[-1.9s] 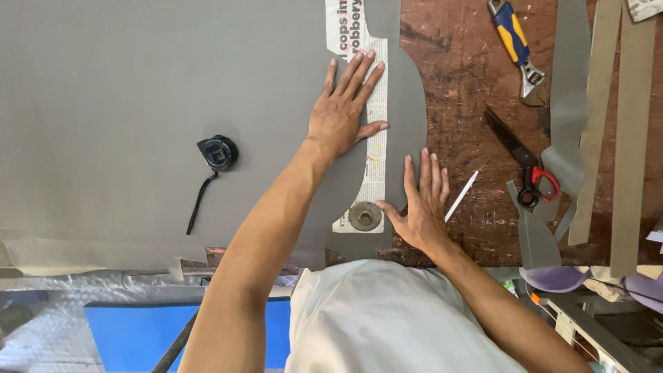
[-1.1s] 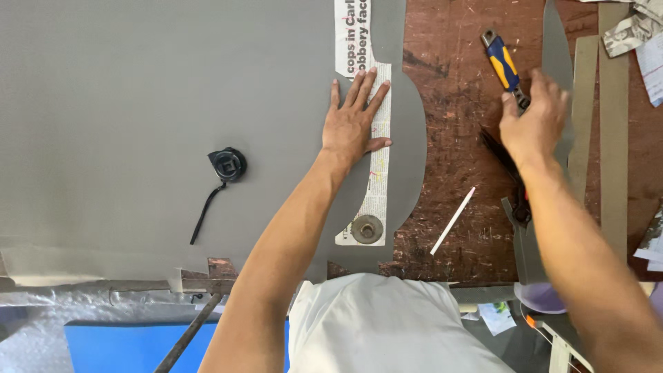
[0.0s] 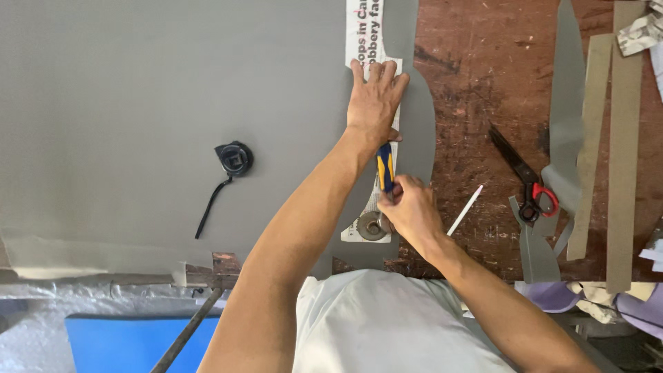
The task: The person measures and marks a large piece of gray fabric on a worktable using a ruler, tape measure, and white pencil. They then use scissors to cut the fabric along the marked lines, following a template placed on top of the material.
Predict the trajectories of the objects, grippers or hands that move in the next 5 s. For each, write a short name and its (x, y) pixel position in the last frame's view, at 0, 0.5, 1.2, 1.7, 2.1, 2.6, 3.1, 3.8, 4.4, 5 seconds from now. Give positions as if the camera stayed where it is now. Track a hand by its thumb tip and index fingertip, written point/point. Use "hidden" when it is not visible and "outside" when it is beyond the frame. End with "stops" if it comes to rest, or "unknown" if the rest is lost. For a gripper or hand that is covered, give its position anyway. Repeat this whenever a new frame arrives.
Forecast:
adjustable wrench with blue and yellow handle: (385, 178) (385, 165) (384, 135) stops
white pencil: (464, 211) (464, 211) (464, 211) (464, 211) (464, 211) (464, 211) (464, 211) (464, 211) (471, 200) (636, 175)
long gray fabric scrap with cream backing: (566, 114) (566, 114) (566, 114) (566, 114) (566, 114) (566, 114) (566, 114) (566, 114) (566, 114) (591, 131)
left hand: (395, 141)/(400, 77) (399, 113)/(402, 66) (361, 77)/(375, 46) (356, 26)/outside (343, 36)/outside (334, 44)/outside (339, 43)/outside (331, 145)/(329, 117) (364, 249)/(369, 231) (410, 282)/(415, 267)
right hand: (381, 197)/(392, 187) (376, 172)/(391, 154) (406, 128)/(423, 109) outside outside (348, 21)/outside outside (441, 52)/(473, 0) (466, 216)/(481, 199) (605, 176)/(615, 181)

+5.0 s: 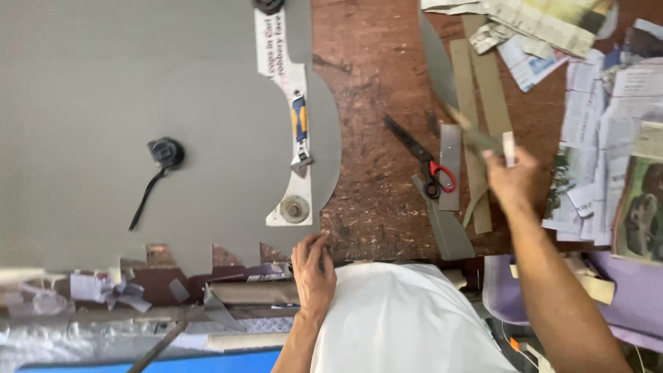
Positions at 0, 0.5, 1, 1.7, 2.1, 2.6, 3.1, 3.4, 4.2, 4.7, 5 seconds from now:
white pencil: (509, 150) (489, 177) (473, 159) (511, 156) (528, 158) (555, 154) (480, 245) (453, 240) (491, 225) (537, 237) (490, 241)
long wide tan straightedge strip: (496, 114) (496, 114) (496, 114) (506, 129) (510, 136) (511, 116) (459, 120) (383, 112) (449, 145) (503, 160) (411, 146)
long gray fabric scrap with cream backing: (456, 112) (475, 86) (471, 81) (471, 81) (469, 75) (483, 93) (480, 160) (431, 186) (375, 129) (397, 189) (397, 189)
left hand: (324, 253)/(325, 236) (304, 259)/(300, 242) (308, 220)/(278, 209) (296, 246)/(270, 231) (297, 251)/(273, 235) (299, 254)/(277, 238) (330, 204)/(315, 187) (394, 159)/(396, 149) (366, 139)/(368, 130) (390, 235)/(388, 205) (296, 234)/(295, 214)
right hand: (484, 153)/(495, 157) (471, 178)/(480, 177) (445, 165)/(466, 166) (480, 159)/(509, 159) (496, 161)/(521, 166) (531, 155)/(540, 157) (489, 221)/(469, 225) (465, 246)/(446, 239) (504, 229)/(503, 223) (525, 230)/(524, 229) (472, 239)/(471, 238)

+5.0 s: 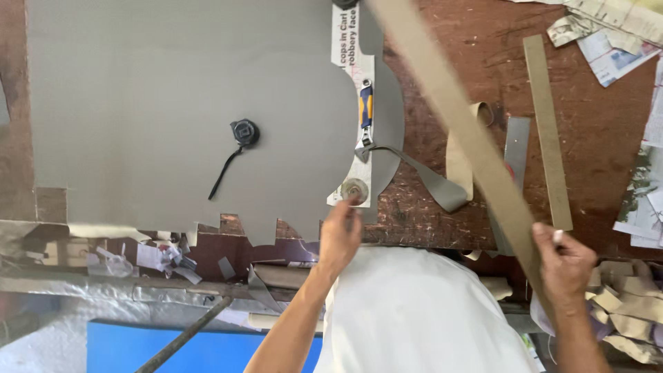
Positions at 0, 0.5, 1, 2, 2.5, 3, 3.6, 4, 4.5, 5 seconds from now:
white pencil: (557, 237) (398, 230) (415, 228) (323, 208) (320, 232) (316, 232) (316, 232) (317, 231) (355, 92) (354, 9)
long wide tan straightedge strip: (471, 140) (321, 227) (272, 143) (306, 83) (312, 97) (310, 88) (311, 88) (312, 87) (318, 63) (316, 47)
left hand: (359, 213)/(359, 194) (299, 236)/(304, 208) (274, 162)/(301, 135) (319, 97)/(315, 54) (316, 113)/(317, 56) (317, 113)/(318, 56) (318, 114)/(321, 57) (323, 100)/(320, 55) (340, 50)/outside (338, 52)/outside
right hand: (539, 233)/(537, 232) (387, 230)/(387, 223) (406, 232)/(410, 223) (308, 214)/(327, 203) (304, 234)/(327, 220) (303, 233)/(324, 219) (302, 233)/(323, 220) (302, 232)/(324, 219) (347, 88)/(362, 70) (338, 14)/outside

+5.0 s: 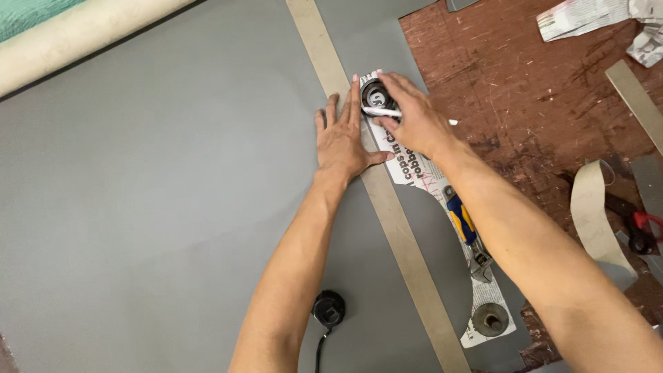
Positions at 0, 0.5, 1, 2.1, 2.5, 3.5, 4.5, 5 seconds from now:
dark round metal bearing: (378, 97) (387, 89) (388, 88) (382, 100) stops
white pencil: (396, 114) (424, 130) (545, 351) outside outside outside outside outside
long wide tan straightedge strip: (375, 178) (375, 182) (374, 183) (398, 232) (391, 227) stops
left hand: (392, 165)/(351, 78) (391, 165)/(350, 79) (389, 163)/(384, 89) (399, 243)/(379, 182) (394, 244)/(375, 183) (389, 246)/(372, 185) stops
right hand: (376, 124)/(380, 70) (408, 130)/(427, 80) (524, 341)/(528, 321) outside/(467, 351) outside/(463, 352) outside/(468, 360) outside/(465, 352) outside/(464, 350)

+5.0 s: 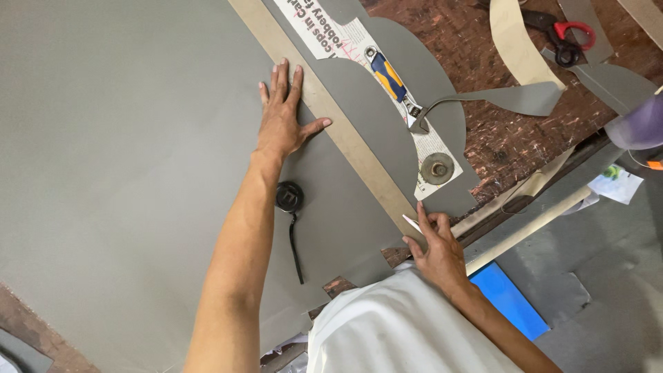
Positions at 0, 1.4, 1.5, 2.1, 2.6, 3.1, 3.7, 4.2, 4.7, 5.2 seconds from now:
white pencil: (415, 226) (413, 225) (413, 225) (412, 225) (413, 227) (418, 227) (345, 79) (354, 158) (350, 158) (469, 180)
left hand: (331, 128)/(298, 67) (331, 128)/(297, 67) (331, 128)/(296, 67) (330, 128)/(296, 67) (330, 127)/(296, 67) (339, 141)/(293, 66) stops
right hand: (406, 243)/(420, 204) (405, 243)/(417, 204) (405, 243)/(417, 204) (406, 243)/(416, 204) (405, 243)/(416, 204) (417, 246)/(419, 206) (341, 87)/(332, 66) (352, 172)/(361, 137) (351, 171)/(359, 139) (454, 188)/(458, 179)

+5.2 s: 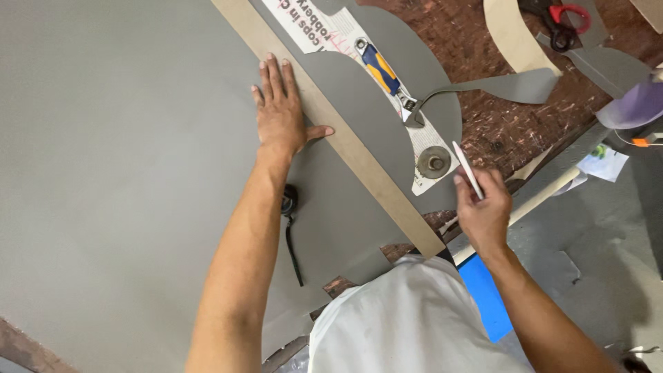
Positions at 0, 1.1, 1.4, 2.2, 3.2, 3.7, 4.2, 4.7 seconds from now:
white pencil: (468, 171) (436, 220) (421, 206) (354, 73) outside (474, 180) (505, 211) (376, 178)
long wide tan straightedge strip: (316, 104) (329, 112) (327, 112) (284, 81) (244, 45) (283, 93) (295, 149) (295, 149)
black tape measure with strap: (284, 196) (284, 196) (284, 196) (284, 196) (284, 196) (309, 197) (336, 199) (363, 200)
left hand: (333, 138)/(280, 62) (330, 140)/(280, 63) (330, 139)/(278, 61) (334, 134)/(281, 57) (334, 135)/(283, 57) (337, 134)/(283, 58) (319, 181)/(272, 155) (342, 216)/(345, 199)
right hand: (454, 179)/(457, 170) (449, 236)/(442, 219) (442, 224)/(432, 208) (343, 97)/(337, 68) outside (458, 193)/(452, 183) (464, 232)/(466, 214) (364, 204)/(356, 189)

